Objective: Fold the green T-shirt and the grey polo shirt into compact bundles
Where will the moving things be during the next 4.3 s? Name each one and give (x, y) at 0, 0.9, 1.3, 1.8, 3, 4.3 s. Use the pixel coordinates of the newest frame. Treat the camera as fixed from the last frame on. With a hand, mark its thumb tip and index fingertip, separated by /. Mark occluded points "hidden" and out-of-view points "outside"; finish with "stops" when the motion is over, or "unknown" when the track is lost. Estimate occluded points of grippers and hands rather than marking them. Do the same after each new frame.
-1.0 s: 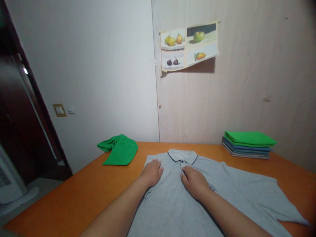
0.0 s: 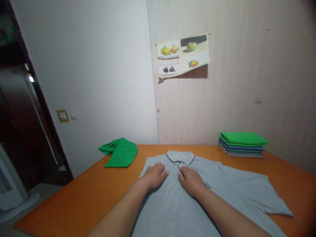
left hand: (168, 172)/(166, 168) (176, 178)/(173, 169) (182, 184)/(183, 174) (182, 185)/(183, 175) unknown
right hand: (180, 174)/(180, 171) (187, 167)/(183, 163) (187, 167)/(183, 164) (184, 173)/(180, 170) (185, 173)/(188, 167) (207, 168)/(214, 165)

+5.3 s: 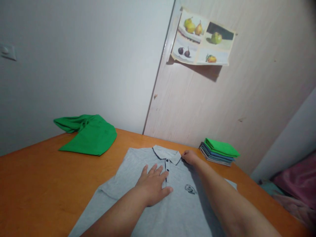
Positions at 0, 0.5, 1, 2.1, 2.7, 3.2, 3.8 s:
grey polo shirt: (162, 199) (164, 200) (163, 199) (162, 201) (163, 201) (163, 202) (163, 209)
right hand: (180, 157)/(182, 155) (183, 154)/(182, 156) (183, 154)/(182, 154) (201, 164)/(201, 167) (193, 160)/(193, 162) (183, 164)/(185, 159) (236, 180)/(238, 183)

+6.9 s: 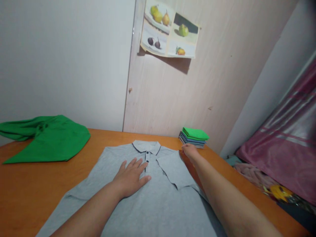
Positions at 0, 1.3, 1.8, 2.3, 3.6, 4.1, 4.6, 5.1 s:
grey polo shirt: (146, 196) (142, 195) (141, 197) (141, 199) (142, 195) (142, 196) (145, 208) (146, 211)
right hand: (180, 146)/(182, 144) (159, 162)/(164, 156) (161, 159)/(160, 156) (182, 153)/(178, 156) (161, 168)/(163, 160) (160, 167)/(162, 160) (178, 164)/(176, 159) (167, 202)/(172, 180)

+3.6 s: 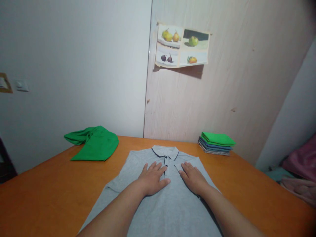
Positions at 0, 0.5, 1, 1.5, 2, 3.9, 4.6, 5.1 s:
grey polo shirt: (163, 197) (163, 197) (166, 209) (167, 212) (166, 211) (172, 236) outside (173, 223)
right hand: (180, 172)/(182, 165) (179, 171)/(181, 164) (197, 169)/(196, 164) (188, 206)/(192, 186) (189, 206)/(192, 186) outside outside/(282, 230) (239, 224)/(235, 212)

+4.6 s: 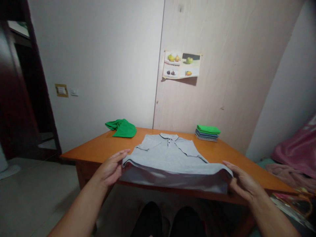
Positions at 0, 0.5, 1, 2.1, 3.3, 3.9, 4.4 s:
grey polo shirt: (170, 161) (171, 158) (171, 152) (169, 141) (168, 148) (167, 145) (167, 142)
left hand: (128, 155)/(130, 150) (142, 152)/(142, 148) (141, 135)/(139, 137) (147, 123)/(145, 126) unknown
right hand: (225, 167)/(224, 162) (207, 166)/(207, 162) (209, 146)/(210, 150) (196, 133)/(195, 134) (194, 135)/(193, 137) unknown

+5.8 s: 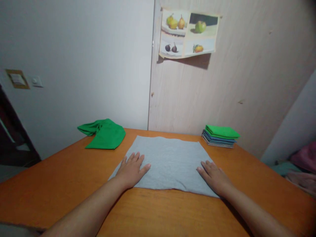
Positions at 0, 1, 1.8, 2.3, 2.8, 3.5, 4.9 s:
left hand: (149, 167)/(143, 157) (174, 184)/(168, 164) (165, 167)/(164, 160) (164, 172)/(164, 163) (159, 165)/(159, 161) (159, 169)/(155, 158) (161, 167)/(159, 160)
right hand: (198, 169)/(201, 163) (176, 182)/(178, 167) (167, 211)/(165, 181) (163, 229)/(159, 197) (163, 211)/(159, 197) (162, 198)/(165, 178) unknown

